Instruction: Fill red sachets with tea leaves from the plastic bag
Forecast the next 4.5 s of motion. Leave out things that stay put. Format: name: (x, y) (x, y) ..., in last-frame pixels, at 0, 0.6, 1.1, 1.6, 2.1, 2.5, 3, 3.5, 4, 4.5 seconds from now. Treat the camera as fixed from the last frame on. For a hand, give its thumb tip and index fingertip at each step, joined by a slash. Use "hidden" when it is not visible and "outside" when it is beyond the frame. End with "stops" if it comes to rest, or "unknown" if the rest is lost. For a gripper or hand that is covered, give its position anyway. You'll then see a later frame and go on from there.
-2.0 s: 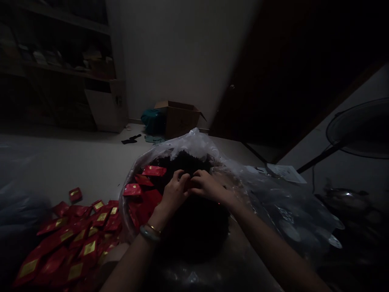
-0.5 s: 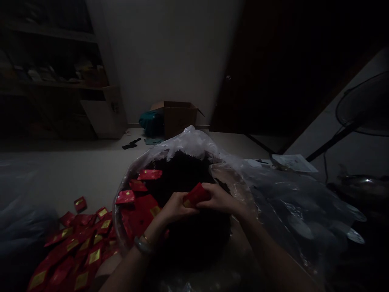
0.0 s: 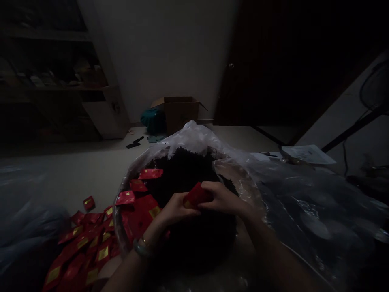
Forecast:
red sachet with gold label: (196, 196) (197, 201) (190, 198) (193, 200) (196, 206) (193, 209) (191, 209) (194, 208) (189, 204) (190, 207)
black corded heat sealer: hidden hidden hidden hidden hidden hidden hidden hidden (216, 193) (216, 182)
left hand: (200, 213)/(198, 204) (202, 218)/(200, 208) (197, 203)/(194, 194) (203, 208)/(201, 203) (201, 198)/(203, 200) (196, 192)/(198, 202) (200, 199)/(199, 201) (202, 202)/(200, 202) (200, 200)/(198, 195) (201, 204)/(199, 198)
right hand: (199, 206)/(198, 200) (210, 202)/(210, 199) (209, 200)/(205, 190) (200, 202)/(198, 204) (198, 193)/(206, 198) (198, 193)/(201, 195) (196, 200)/(197, 197) (199, 197)/(201, 198) (213, 192)/(212, 185) (212, 188)/(210, 180)

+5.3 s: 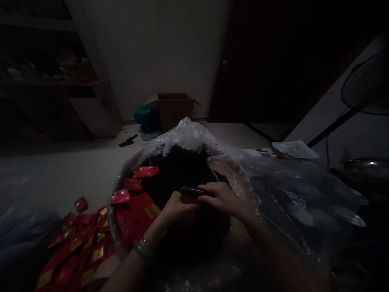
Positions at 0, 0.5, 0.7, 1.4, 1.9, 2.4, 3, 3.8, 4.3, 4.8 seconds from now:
red sachet with gold label: (189, 208) (190, 206) (190, 209) (188, 211) (189, 209) (190, 212) (190, 212) (190, 207) (202, 212) (140, 187)
black corded heat sealer: (198, 193) (203, 185) (201, 189) (201, 188) (203, 183) (201, 187) (201, 187) hidden hidden (197, 199)
left hand: (202, 207)/(200, 201) (203, 208)/(199, 203) (204, 208)/(199, 203) (179, 178)/(200, 193) (199, 202)/(200, 199) (199, 203)/(200, 201) (199, 203)/(200, 200) (195, 190)/(195, 193) (187, 182)/(194, 192) (191, 199)/(196, 201)
right hand: (198, 198)/(193, 191) (201, 194)/(197, 184) (202, 195)/(197, 187) (201, 192)/(196, 188) (201, 190)/(198, 184) (200, 192)/(196, 186) (200, 193)/(196, 187) (196, 189)/(194, 186) (198, 185)/(200, 191) (183, 159)/(177, 156)

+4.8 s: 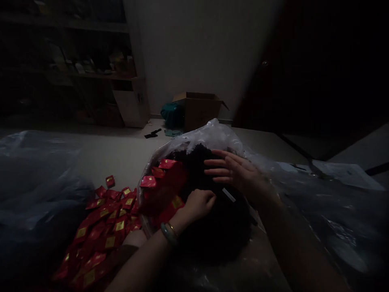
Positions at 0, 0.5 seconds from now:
stack of empty red sachets: (167, 206) (175, 208)
left hand: (215, 199)/(220, 201) (171, 195)/(167, 189)
right hand: (222, 158)/(212, 154) (212, 195)/(209, 189)

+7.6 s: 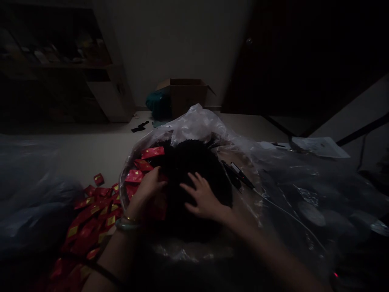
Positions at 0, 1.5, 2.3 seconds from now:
red sachet with gold label: hidden (174, 201) (192, 174)
stack of empty red sachets: hidden (167, 203) (157, 188)
right hand: (189, 203)/(183, 183) (180, 188)/(179, 187) (205, 168)/(207, 172)

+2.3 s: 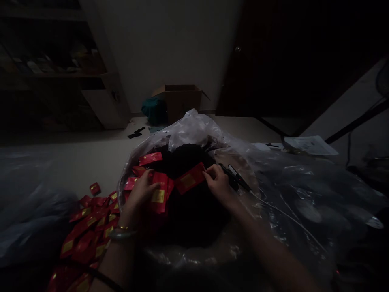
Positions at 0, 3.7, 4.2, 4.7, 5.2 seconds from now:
red sachet with gold label: (191, 178) (193, 201) (198, 192) (191, 183) (185, 179)
left hand: (160, 182)/(157, 170) (193, 182)/(201, 194) (202, 198)/(196, 177) (192, 189)/(188, 175) (188, 184)/(181, 172)
right hand: (203, 172)/(205, 176) (190, 183)/(200, 190) (194, 174)/(200, 188) (201, 164)/(197, 156) (191, 182)/(184, 168)

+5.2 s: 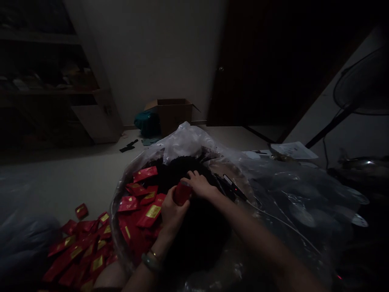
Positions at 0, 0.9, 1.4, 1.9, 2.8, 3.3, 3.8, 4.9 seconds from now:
red sachet with gold label: (182, 193) (187, 196) (186, 196) (188, 197) (190, 193) (195, 214) (190, 203) (189, 207)
left hand: (186, 198)/(178, 186) (188, 200)/(183, 187) (189, 199)/(183, 187) (193, 201)/(184, 188) (196, 202)/(187, 187) (198, 201)/(199, 202) (192, 199)/(188, 189) (189, 194)/(189, 192)
right hand: (188, 195)/(181, 182) (202, 186)/(194, 181) (197, 186)/(186, 174) (192, 197)/(180, 187) (195, 186)/(192, 189) (194, 192)/(190, 192) (195, 195)/(194, 198) (194, 193)/(191, 181)

